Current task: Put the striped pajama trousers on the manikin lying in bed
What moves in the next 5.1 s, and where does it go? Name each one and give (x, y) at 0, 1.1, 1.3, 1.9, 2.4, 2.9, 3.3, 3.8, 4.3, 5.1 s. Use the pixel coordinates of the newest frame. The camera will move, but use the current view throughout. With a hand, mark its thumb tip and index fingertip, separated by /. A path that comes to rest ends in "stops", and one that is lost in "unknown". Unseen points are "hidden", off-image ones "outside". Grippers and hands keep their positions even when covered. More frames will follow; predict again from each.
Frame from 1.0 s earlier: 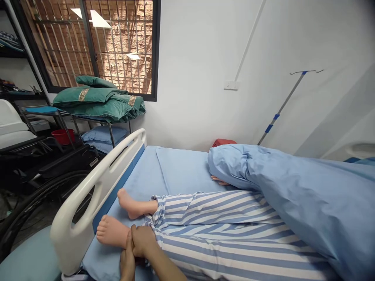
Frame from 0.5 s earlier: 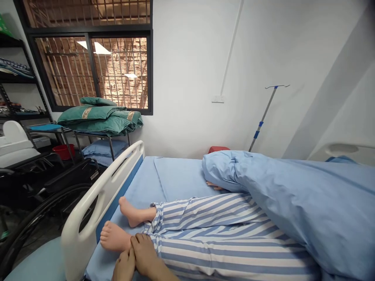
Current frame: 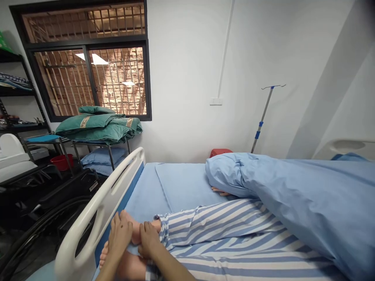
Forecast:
left hand: (127, 223)/(124, 212) (125, 214)/(125, 213) stops
right hand: (141, 248)/(140, 226) (139, 242)/(142, 226) stops

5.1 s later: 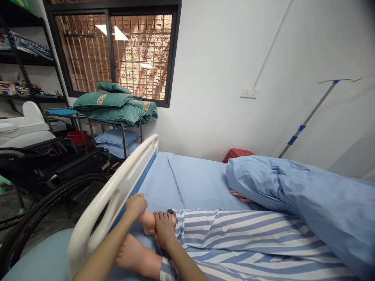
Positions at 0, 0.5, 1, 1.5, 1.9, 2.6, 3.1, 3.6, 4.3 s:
left hand: (143, 200)/(141, 200) (140, 204)/(138, 203) (127, 231)/(129, 226) (130, 230)/(128, 233) (132, 226)/(129, 230) (130, 229)/(125, 228) (139, 227)/(133, 230) (130, 228)/(124, 227) (134, 229)/(130, 230)
right hand: (151, 230)/(154, 216) (151, 231)/(154, 216) (146, 245)/(146, 220) unknown

